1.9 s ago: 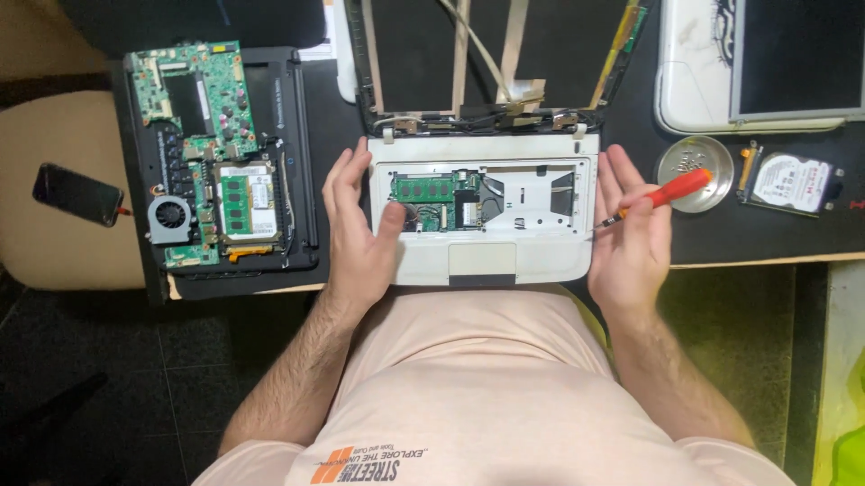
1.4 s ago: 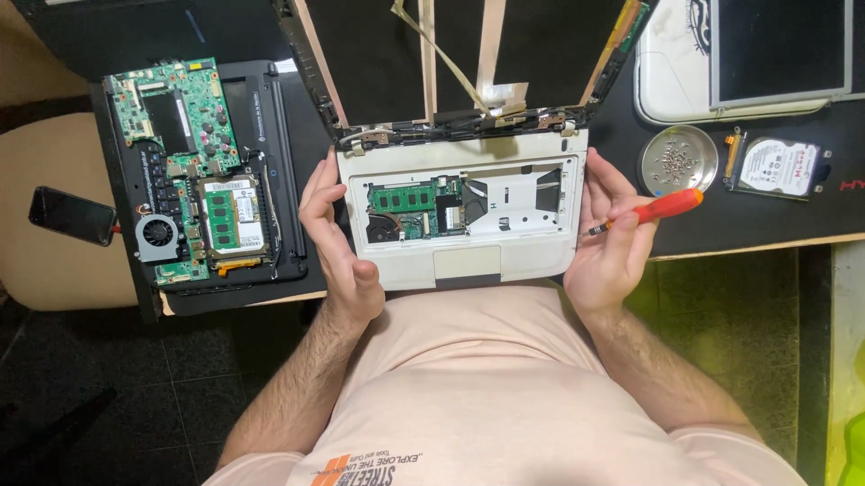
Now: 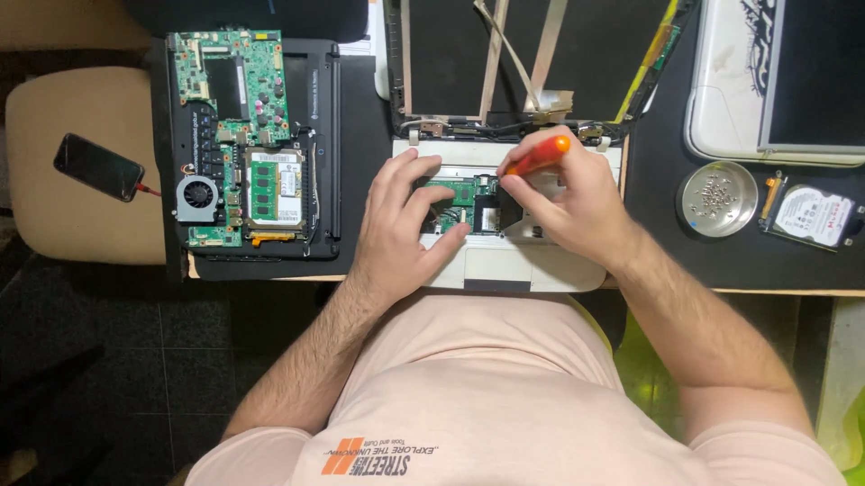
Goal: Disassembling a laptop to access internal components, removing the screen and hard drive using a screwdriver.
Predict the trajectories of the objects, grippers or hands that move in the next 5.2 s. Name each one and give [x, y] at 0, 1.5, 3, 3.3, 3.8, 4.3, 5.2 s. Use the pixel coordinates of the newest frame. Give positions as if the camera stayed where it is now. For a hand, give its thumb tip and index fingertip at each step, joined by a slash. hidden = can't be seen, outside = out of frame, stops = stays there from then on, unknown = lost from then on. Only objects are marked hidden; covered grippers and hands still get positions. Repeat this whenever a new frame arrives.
orange-red screwdriver: [532, 159] [517, 169] [545, 151] [536, 163] [543, 176] [545, 175] [542, 169]
right hand: [505, 181]/[514, 155] [491, 183]/[509, 162] [504, 166]/[526, 146] [503, 175]/[524, 156] [507, 182]/[531, 166] stops

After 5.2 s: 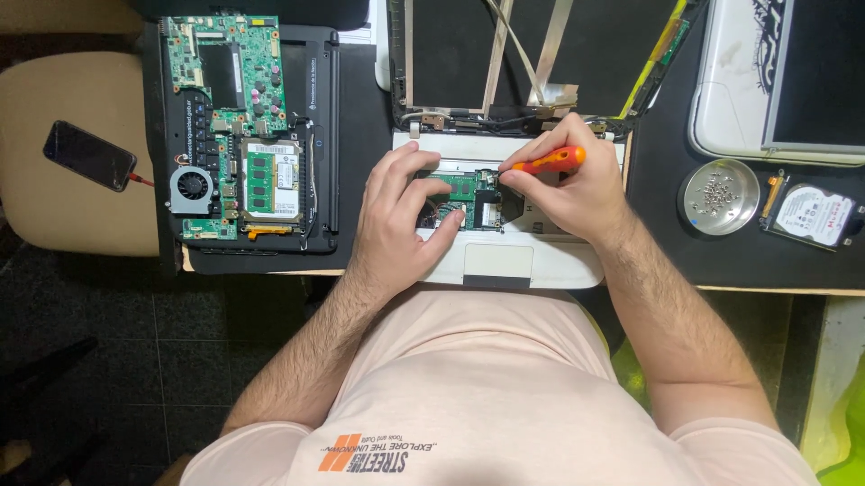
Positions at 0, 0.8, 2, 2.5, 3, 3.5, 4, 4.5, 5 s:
orange-red screwdriver: [546, 162] [555, 168] [521, 240] [621, 203] [692, 242] [679, 229] [665, 240] [646, 264] [643, 280]
white laptop palmrest cover: [507, 212] [507, 212] [507, 212] [507, 212] [507, 212] [512, 200] [512, 187] stops
left hand: [463, 210]/[448, 189] [462, 211]/[448, 191] [464, 212]/[450, 191] [467, 215]/[452, 191] [441, 201]/[442, 178] [421, 257]/[367, 160] [455, 252]/[433, 182] [478, 260]/[454, 188] [478, 259]/[456, 189]
right hand: [504, 175]/[531, 155] [510, 178]/[538, 163] [488, 200]/[513, 218] [558, 175]/[608, 186] [670, 239]/[666, 232] [673, 222]/[649, 255] [657, 235]/[625, 246] [606, 269]/[638, 250] [593, 276]/[632, 267]

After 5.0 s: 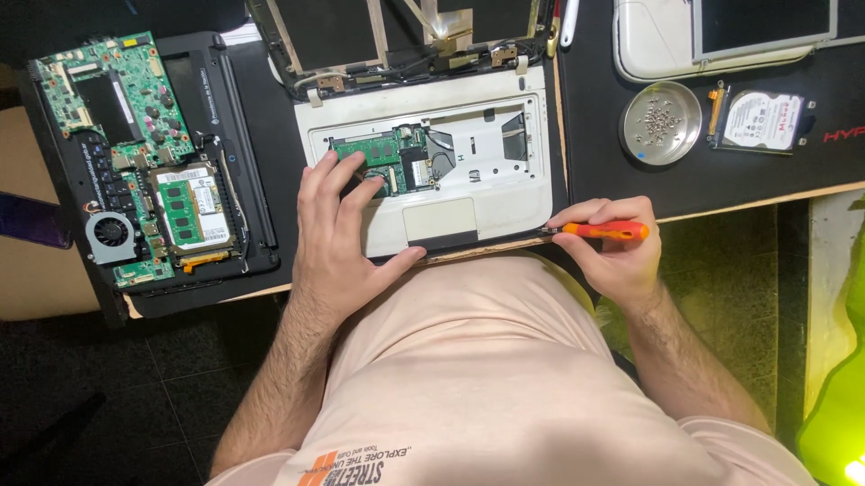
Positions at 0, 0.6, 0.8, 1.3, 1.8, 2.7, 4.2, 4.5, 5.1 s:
orange-red screwdriver: [603, 231] [608, 242] [608, 239] [601, 238] [604, 237] [572, 277] [434, 257] [431, 270] [395, 297]
left hand: [428, 244]/[384, 177] [428, 244]/[385, 177] [427, 245]/[384, 177] [426, 247]/[383, 177] [426, 247]/[383, 177] [426, 247]/[384, 176] [375, 248]/[349, 217] stops
right hand: [552, 237]/[589, 220] [561, 238]/[587, 232] [568, 238]/[592, 225] [557, 239]/[581, 232] [558, 238]/[579, 230] [541, 262]/[549, 262] [397, 271]/[414, 255] [392, 274]/[411, 267] [382, 327]/[390, 285]

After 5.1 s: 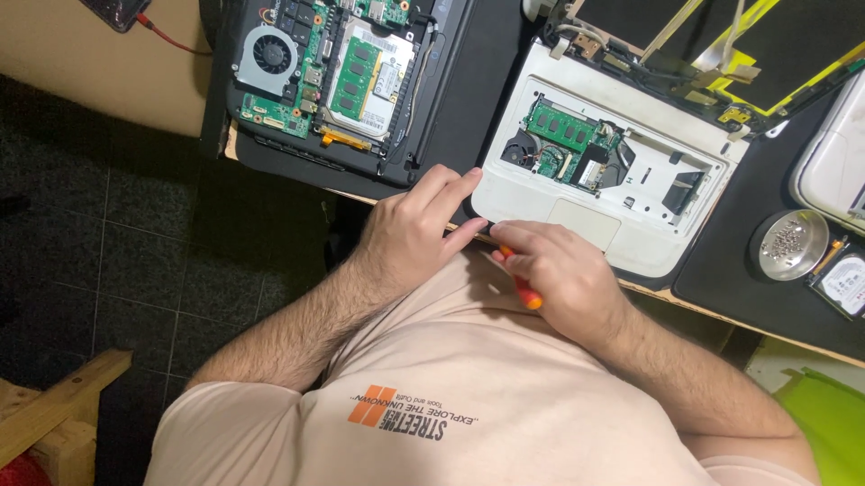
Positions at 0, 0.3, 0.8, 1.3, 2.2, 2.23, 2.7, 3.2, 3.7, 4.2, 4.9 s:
orange-red screwdriver: [518, 277] [517, 288] [566, 196] [536, 118] [505, 126] [509, 139] [484, 95] [557, 63] [761, 237] [749, 252] [748, 247]
left hand: [482, 218]/[478, 173] [479, 222]/[478, 175] [480, 225]/[477, 168] [490, 227]/[483, 164] [481, 226]/[477, 160] [481, 226]/[478, 159] [479, 225]/[473, 160] [481, 230]/[473, 162] [479, 232]/[465, 179] [582, 282]/[585, 228] [606, 290]/[645, 226]
right hand: [506, 299]/[501, 262] [498, 289]/[490, 259] [526, 224]/[519, 209] [507, 137]/[519, 117] [500, 159]/[506, 136] [503, 162]/[506, 139] [477, 138]/[497, 109] [532, 113]/[543, 75] [708, 228]/[742, 223] [723, 229]/[744, 237] [721, 225]/[739, 230]

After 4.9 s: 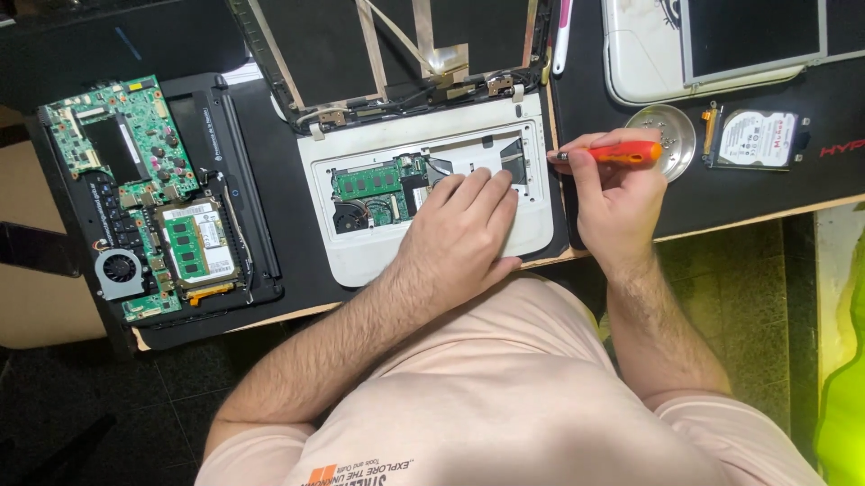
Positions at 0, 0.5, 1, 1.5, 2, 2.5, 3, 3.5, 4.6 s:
orange-red screwdriver: [612, 154] [579, 161] [593, 161] [604, 139] [604, 122] [273, 154] [274, 141] [232, 140] [552, 143]
left hand: [519, 259]/[511, 187] [512, 255]/[506, 192] [509, 252]/[507, 190] [514, 244]/[508, 197] [523, 239]/[508, 202] [525, 234]/[532, 203] [524, 227]/[533, 201] [530, 246]/[531, 211] [397, 276]/[367, 220]
right hand: [575, 148]/[596, 142] [548, 162]/[577, 153] [552, 159]/[579, 153] [572, 145]/[588, 135] [563, 132]/[590, 109] [299, 180]/[283, 157] [296, 170]/[295, 144] [267, 174]/[258, 142] [498, 251]/[513, 174]

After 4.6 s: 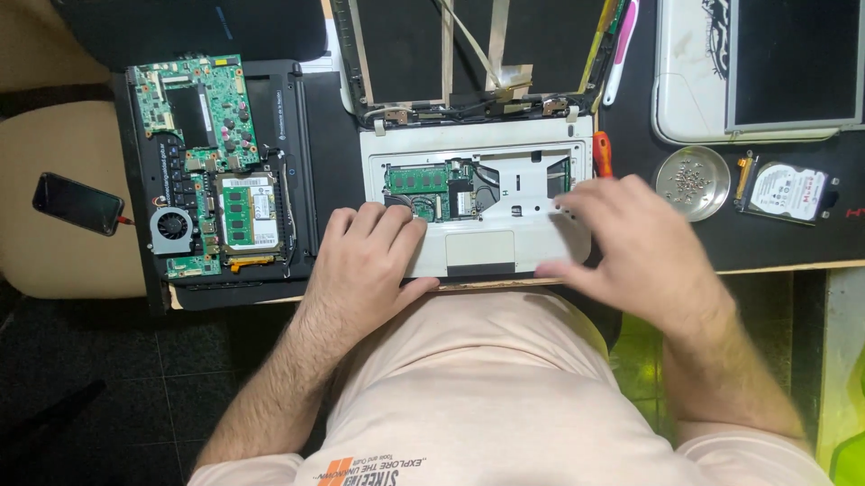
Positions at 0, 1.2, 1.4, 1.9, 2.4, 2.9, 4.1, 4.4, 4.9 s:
white laptop palmrest cover: [478, 200] [498, 203] [501, 195] [556, 151] outside outside outside outside outside
laptop with dark grey lid: [476, 113] [476, 113] [476, 113] [476, 113] [486, 141] [506, 210] stops
left hand: [437, 279]/[418, 221] [413, 274]/[350, 197] [390, 264]/[406, 242] [423, 236]/[441, 198] [310, 16]/outside [400, 166]/[409, 175] [344, 106]/[333, 76] [351, 88]/[349, 74] [366, 83]/[363, 61]
right hand: [539, 266]/[561, 195] [564, 296]/[567, 230] [557, 292]/[571, 225] [668, 228]/[673, 184] [857, 145]/[860, 102] [820, 83]/[819, 31] [546, 28]/outside [536, 18]/outside [524, 29]/outside

